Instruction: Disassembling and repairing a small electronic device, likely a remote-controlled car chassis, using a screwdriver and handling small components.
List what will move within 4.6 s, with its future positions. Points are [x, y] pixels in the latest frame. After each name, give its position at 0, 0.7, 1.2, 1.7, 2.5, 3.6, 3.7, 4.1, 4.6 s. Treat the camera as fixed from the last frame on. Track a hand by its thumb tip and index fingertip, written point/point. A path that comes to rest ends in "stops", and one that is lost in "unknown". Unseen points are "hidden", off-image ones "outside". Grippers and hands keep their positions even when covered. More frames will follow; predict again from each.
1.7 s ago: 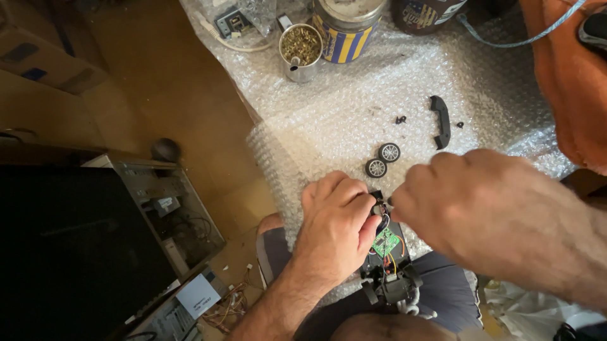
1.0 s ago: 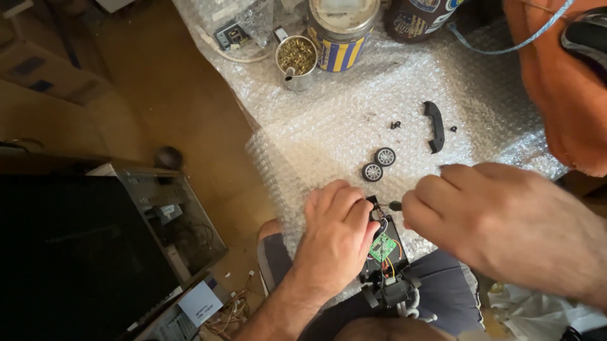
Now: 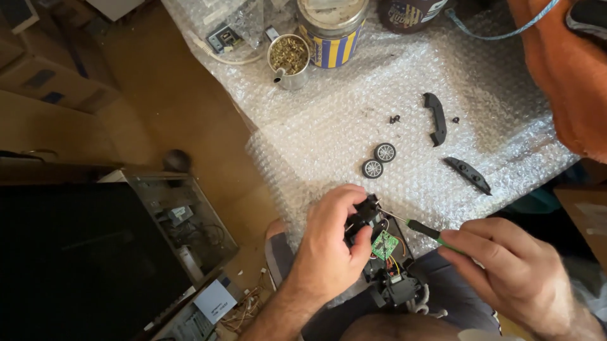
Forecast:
left hand: [365, 231]/[364, 198] [359, 209]/[372, 198] [366, 203]/[370, 205] [364, 200]/[367, 203] [349, 204]/[364, 206] [350, 208]/[360, 209] [348, 206]/[361, 209] [345, 208]/[353, 212] [339, 207]/[354, 208]
right hand: [444, 255]/[448, 234] [448, 244]/[443, 222] [449, 241]/[444, 217] [441, 241]/[446, 223] [438, 236]/[446, 219] [430, 234]/[435, 218] [431, 234]/[438, 217] [430, 233]/[435, 216] [428, 234]/[431, 210]

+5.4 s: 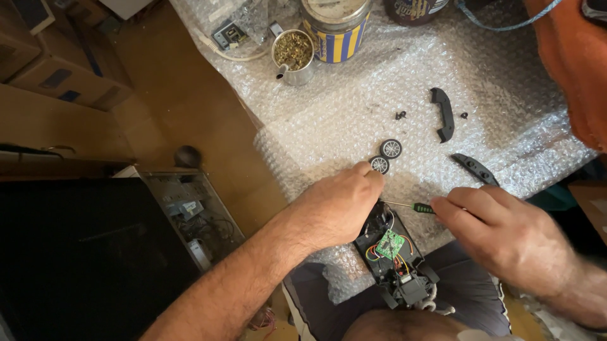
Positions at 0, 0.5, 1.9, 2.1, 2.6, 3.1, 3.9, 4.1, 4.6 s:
green and black screwdriver: [424, 208] [424, 208] [431, 205] [473, 211] [473, 212] [459, 199] [483, 198] [492, 197] [492, 197]
small black motor gearbox with wires: [378, 206] [378, 205] [380, 204] [373, 211] [376, 219] [378, 217] [363, 201] stops
left hand: [348, 200]/[365, 202] [350, 202]/[366, 201] [364, 199]/[367, 206] [392, 228]/[364, 209] [374, 231]/[368, 206] [374, 235]/[382, 227] [369, 207]/[358, 195] [364, 208]/[353, 190] [349, 204]/[348, 194]
right hand: [452, 223]/[437, 204] [432, 220]/[437, 207] [452, 221]/[442, 202] [467, 220]/[474, 199] [460, 221]/[467, 202] [451, 212]/[459, 196] [410, 227]/[413, 197] [374, 216]/[372, 181] [373, 210]/[364, 183]

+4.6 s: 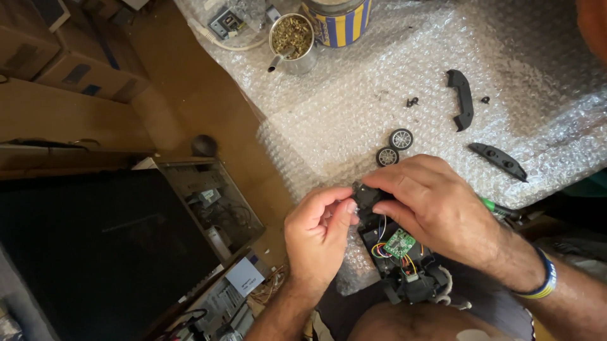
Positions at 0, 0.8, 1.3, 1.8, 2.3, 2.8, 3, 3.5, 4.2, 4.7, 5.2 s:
green and black screwdriver: [489, 205] [489, 205] [489, 205] [489, 205] [489, 205] [472, 189] [477, 194] [456, 203] [462, 211] [460, 210] [465, 205]
small black motor gearbox with wires: [366, 196] [379, 200] [383, 203] [387, 203] [379, 195] [361, 193] [360, 197] [367, 197] [378, 195] [387, 193] [389, 192]
left hand: [351, 202]/[350, 192] [367, 209]/[364, 204] [372, 207]/[369, 208] [379, 208]/[377, 200] [375, 203]/[371, 199] [347, 204]/[344, 198] [345, 206]/[341, 201] [355, 207]/[351, 203] [374, 205]/[367, 199] [390, 206]/[376, 197] [383, 203]/[382, 200]
right hand: [376, 209]/[366, 180] [385, 211]/[376, 183] [391, 215]/[380, 183] [394, 217]/[384, 184] [385, 213]/[389, 203] [475, 217]/[481, 193] [484, 215]/[491, 192] [466, 239]/[465, 209] [483, 235]/[477, 208] [475, 234]/[464, 208] [483, 223]/[475, 196]

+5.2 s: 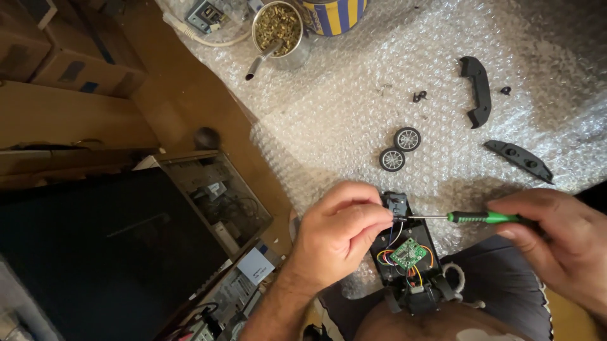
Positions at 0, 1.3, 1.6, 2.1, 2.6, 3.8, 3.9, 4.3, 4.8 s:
green and black screwdriver: [484, 218] [458, 210] [452, 230] [439, 230] [461, 230] [335, 166] [342, 160] [453, 230] [474, 291]
small black motor gearbox with wires: [396, 207] [402, 215] [404, 217] [407, 213] [403, 219] [367, 266] [362, 259] [380, 249] [395, 253]
small black plastic peg: hidden hidden hidden hidden [423, 220] [352, 163] stops
left hand: [390, 218]/[388, 216] [405, 221]/[403, 204] [405, 222]/[406, 206] [408, 224]/[407, 216] [403, 228]/[403, 212] [395, 265]/[392, 264] [392, 260]/[388, 256] [390, 259]/[374, 238] [404, 270]/[395, 238]
right hand: [503, 232]/[495, 201] [441, 224]/[442, 203] [437, 237]/[428, 216] [433, 234]/[428, 213] [443, 231]/[436, 212] [361, 161]/[355, 145] [364, 144]/[366, 144] [440, 232]/[421, 207] [429, 256]/[411, 239]

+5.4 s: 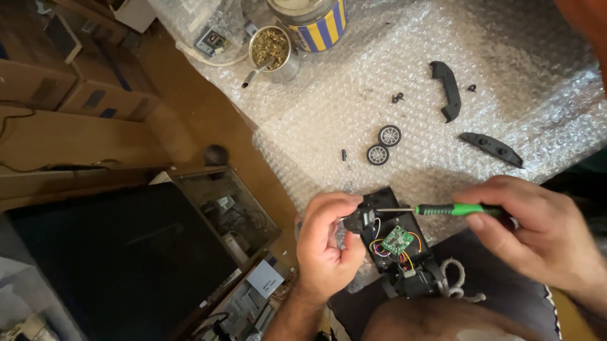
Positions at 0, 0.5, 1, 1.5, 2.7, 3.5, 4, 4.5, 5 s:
green and black screwdriver: [455, 209] [459, 225] [453, 222] [457, 220] [446, 208] [446, 210] [445, 205] [439, 206] [444, 208]
small black motor gearbox with wires: [359, 220] [355, 218] [365, 215] [363, 209] [367, 204] stops
left hand: [346, 227]/[354, 205] [350, 224]/[341, 213] [364, 224]/[357, 198] [361, 222]/[357, 194] [368, 217]/[359, 190] stops
right hand: [474, 221]/[461, 199] [472, 242]/[466, 217] [468, 228]/[462, 213] [474, 222]/[467, 211] [458, 222]/[452, 197] [454, 233]/[454, 194] [460, 231]/[454, 181] [466, 210]/[452, 193] [468, 220]/[455, 197]

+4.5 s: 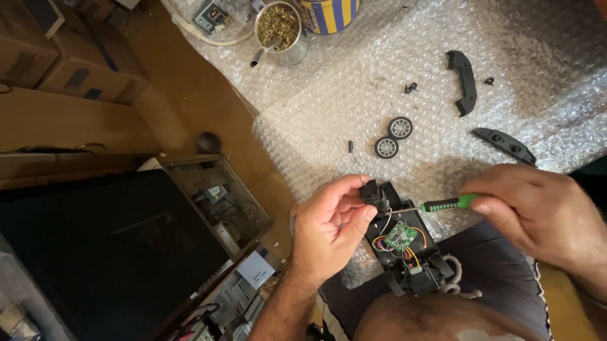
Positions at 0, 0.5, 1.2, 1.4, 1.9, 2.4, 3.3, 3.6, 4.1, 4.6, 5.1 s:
green and black screwdriver: [453, 203] [460, 205] [462, 204] [454, 205] [464, 206] [496, 186] [483, 176] [485, 173] [535, 183] stops
small black motor gearbox with wires: [374, 196] [375, 196] [376, 196] [376, 195] [375, 195] [373, 196] [367, 203] [365, 212] [363, 219] [363, 220] [371, 221]
left hand: [373, 210]/[363, 182] [376, 211]/[365, 183] [376, 210]/[365, 181] [376, 210]/[365, 181] [374, 211]/[365, 182] [373, 211]/[363, 181] [361, 213]/[359, 190] [357, 219]/[355, 201] [353, 226]/[350, 211] [356, 229]/[350, 211] [363, 232]/[359, 209]
right hand: [479, 208]/[465, 189] [482, 218]/[469, 194] [477, 225]/[471, 190] [483, 215]/[472, 197] [482, 215]/[468, 195] [512, 197]/[505, 173] [507, 194]/[504, 180] [488, 192]/[497, 170] [416, 164]/[421, 159] [418, 154]/[416, 151] [409, 219]/[401, 191]

